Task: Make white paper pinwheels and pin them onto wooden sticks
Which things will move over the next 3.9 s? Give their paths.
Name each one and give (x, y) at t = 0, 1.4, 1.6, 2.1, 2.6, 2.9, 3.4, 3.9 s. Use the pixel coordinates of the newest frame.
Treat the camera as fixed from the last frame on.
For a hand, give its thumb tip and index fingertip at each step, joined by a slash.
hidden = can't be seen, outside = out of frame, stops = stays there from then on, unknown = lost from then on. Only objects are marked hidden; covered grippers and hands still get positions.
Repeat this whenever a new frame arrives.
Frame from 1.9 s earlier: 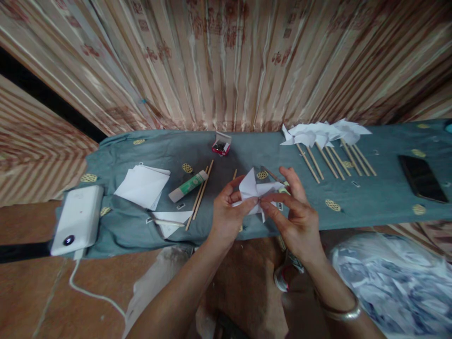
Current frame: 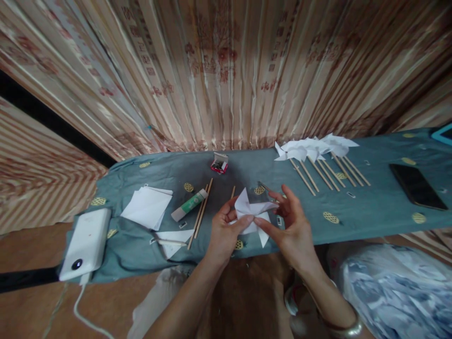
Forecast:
white paper pinwheel: (253, 213) (249, 212) (248, 213) (247, 212) (239, 207) (238, 207) (244, 209) (246, 209)
left hand: (257, 215)/(245, 198) (252, 214)/(241, 198) (251, 213)/(240, 198) (252, 214)/(242, 199) (238, 209)/(230, 198) (238, 208)/(230, 196) (247, 212)/(238, 195) (250, 214)/(240, 197)
right hand: (258, 217)/(281, 186) (255, 217)/(275, 189) (256, 218)/(276, 189) (254, 222)/(251, 222) (264, 213)/(262, 213) (260, 221)/(257, 218) (253, 221)/(250, 221) (253, 219)/(252, 221)

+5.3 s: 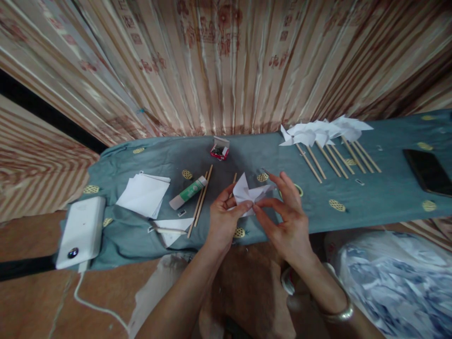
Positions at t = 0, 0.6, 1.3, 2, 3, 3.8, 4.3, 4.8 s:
white paper pinwheel: (250, 197) (244, 193) (232, 195) (241, 197) (250, 199) (248, 200) stops
left hand: (255, 202)/(245, 188) (243, 197)/(232, 180) (233, 197)/(222, 181) (242, 199)/(232, 184) (254, 205)/(241, 184) (253, 208)/(240, 185) stops
right hand: (259, 206)/(255, 208) (270, 202)/(267, 203) (264, 212)/(258, 209) (271, 212)/(267, 214) (261, 212)/(255, 211) (259, 211)/(256, 212) (255, 211)/(254, 213) (253, 210)/(253, 210)

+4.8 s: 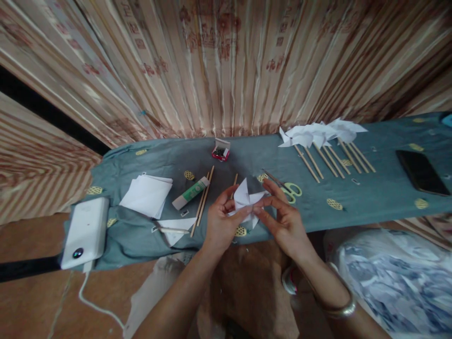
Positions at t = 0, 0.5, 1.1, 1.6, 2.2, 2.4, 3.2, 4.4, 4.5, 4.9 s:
white paper pinwheel: (249, 202) (254, 206) (254, 207) (255, 208) (254, 209) (254, 209) (254, 209) stops
left hand: (255, 207)/(241, 188) (257, 209)/(245, 193) (257, 212)/(246, 194) (257, 211)/(244, 192) (257, 213)/(243, 193) (257, 211)/(243, 192) (257, 211)/(244, 191) (260, 215)/(246, 192) stops
right hand: (255, 208)/(255, 209) (256, 210)/(263, 185) (256, 212)/(263, 191) (256, 210)/(262, 191) (255, 211)/(260, 192) (256, 211)/(261, 193) (257, 211)/(261, 193) (260, 212)/(265, 188) stops

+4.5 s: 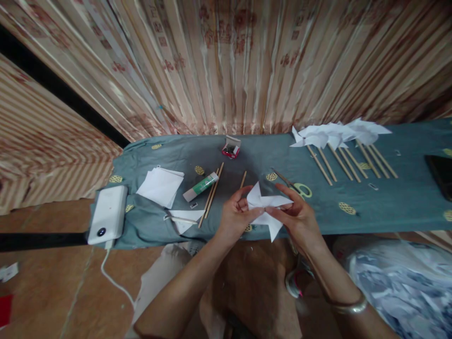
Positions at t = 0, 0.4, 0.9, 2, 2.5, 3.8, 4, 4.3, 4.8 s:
white paper pinwheel: (265, 206) (264, 206) (262, 205) (263, 209) (262, 206) (280, 244) (272, 240) (263, 227) (268, 220)
wooden stick: (243, 180) (243, 180) (243, 180) (243, 180) (243, 180) (253, 257) (252, 249) (251, 242) (252, 240)
small metal thumbtack: (263, 208) (263, 207) (262, 205) (263, 213) (262, 209) (283, 245) (274, 241) (264, 227) (270, 220)
left hand: (268, 210)/(254, 189) (267, 211)/(254, 190) (265, 208)/(252, 189) (269, 213)/(257, 190) (268, 209)/(254, 190) (261, 240)/(258, 239) (256, 235)/(256, 238) (254, 230)/(256, 241) (257, 228)/(257, 236)
right hand: (267, 206)/(274, 185) (264, 207)/(273, 186) (272, 204)/(276, 186) (266, 213)/(269, 195) (264, 210)/(266, 198) (288, 246)/(284, 225) (277, 240)/(275, 223) (267, 227)/(266, 217) (271, 218)/(271, 208)

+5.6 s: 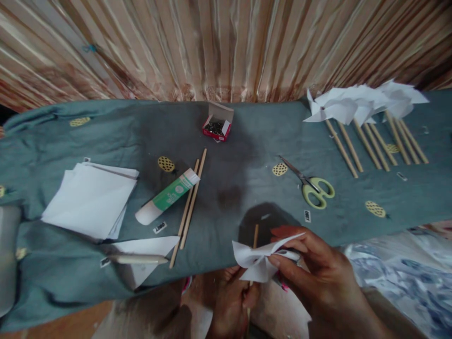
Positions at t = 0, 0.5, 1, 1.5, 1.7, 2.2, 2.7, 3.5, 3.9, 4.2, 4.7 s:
white paper pinwheel: (265, 257) (260, 256) (260, 252) (259, 253) (260, 252) (260, 249) (259, 239) (253, 225) stops
wooden stick: (251, 285) (248, 283) (250, 278) (249, 279) (249, 280) (249, 279) (249, 279) (260, 325) (261, 328) (261, 321) (263, 321)
small metal thumbtack: (268, 258) hidden hidden hidden hidden hidden (261, 238) hidden hidden hidden hidden
left hand: (259, 270)/(260, 283) (255, 260)/(256, 286) (253, 266)/(253, 287) (252, 266)/(254, 291) (251, 266)/(254, 290) (252, 268)/(256, 290) (254, 266)/(252, 288) (268, 294)/(261, 275) (270, 294)/(262, 277) (269, 284)/(261, 276) (269, 278)/(263, 273)
right hand: (271, 255)/(270, 239) (277, 260)/(269, 247) (279, 256)/(270, 238) (276, 257)/(268, 239) (275, 256)/(267, 239) (274, 255)/(269, 235) (266, 238)/(266, 230) (254, 228)/(254, 215) stops

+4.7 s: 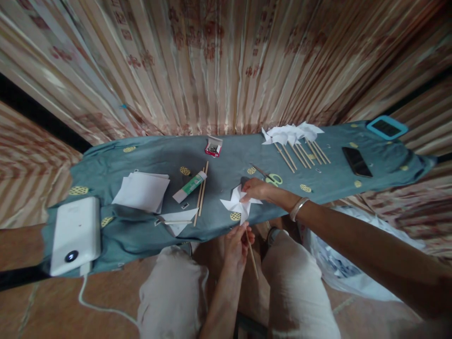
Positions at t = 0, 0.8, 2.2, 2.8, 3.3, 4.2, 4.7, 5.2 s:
white paper pinwheel: (239, 202) (240, 203) (241, 204) (243, 199) (232, 165) (254, 159) (264, 170) (259, 171)
wooden stick: (249, 243) (248, 243) (250, 242) (250, 247) (240, 210) (256, 202) (261, 207) (253, 209)
small metal thumbtack: hidden hidden hidden (244, 198) (232, 165) (254, 158) (264, 169) (258, 171)
left hand: (250, 221)/(248, 224) (250, 222)/(247, 226) (248, 221)/(250, 226) (251, 225)/(249, 225) (246, 194)/(241, 194) (264, 196)/(254, 192) (268, 201)/(259, 199) (261, 204)/(252, 201)
right hand: (241, 203)/(242, 197) (241, 204)/(241, 196) (240, 204)/(243, 196) (259, 188)/(256, 188) (253, 201)/(245, 206) (260, 212)/(257, 216) (292, 165)/(281, 166) (276, 182)/(269, 185)

